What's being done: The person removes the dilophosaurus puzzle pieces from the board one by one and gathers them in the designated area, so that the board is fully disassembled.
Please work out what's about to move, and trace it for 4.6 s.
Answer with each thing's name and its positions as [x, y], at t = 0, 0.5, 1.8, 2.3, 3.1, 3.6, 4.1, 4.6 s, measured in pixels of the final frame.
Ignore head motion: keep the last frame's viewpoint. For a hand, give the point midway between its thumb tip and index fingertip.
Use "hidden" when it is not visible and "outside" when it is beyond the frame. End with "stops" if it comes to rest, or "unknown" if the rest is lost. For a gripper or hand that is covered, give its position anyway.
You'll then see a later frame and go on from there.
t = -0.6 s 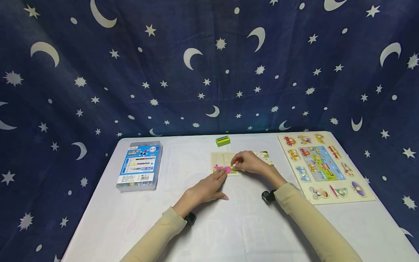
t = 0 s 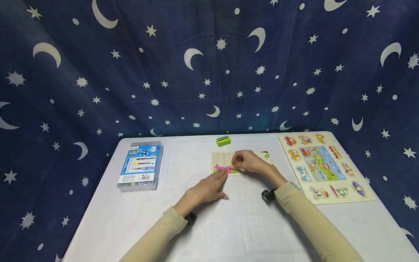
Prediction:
green and pink corner puzzle piece: [234, 168] [239, 169] [271, 172] [275, 175] hidden hidden [275, 175] [275, 175]
right hand: [235, 167] [240, 166] [274, 168] [277, 170] [256, 165] [240, 165] [231, 167] [229, 169]

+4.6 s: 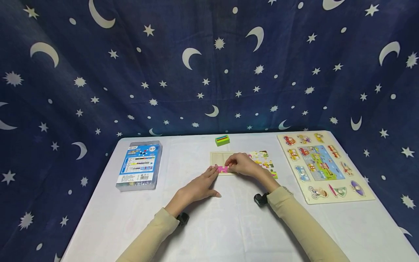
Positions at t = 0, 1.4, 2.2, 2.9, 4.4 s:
pink puzzle piece: [224, 170] [245, 167] [260, 172] [258, 174] [262, 174]
right hand: [228, 169] [249, 166] [264, 171] [257, 168] [217, 167]

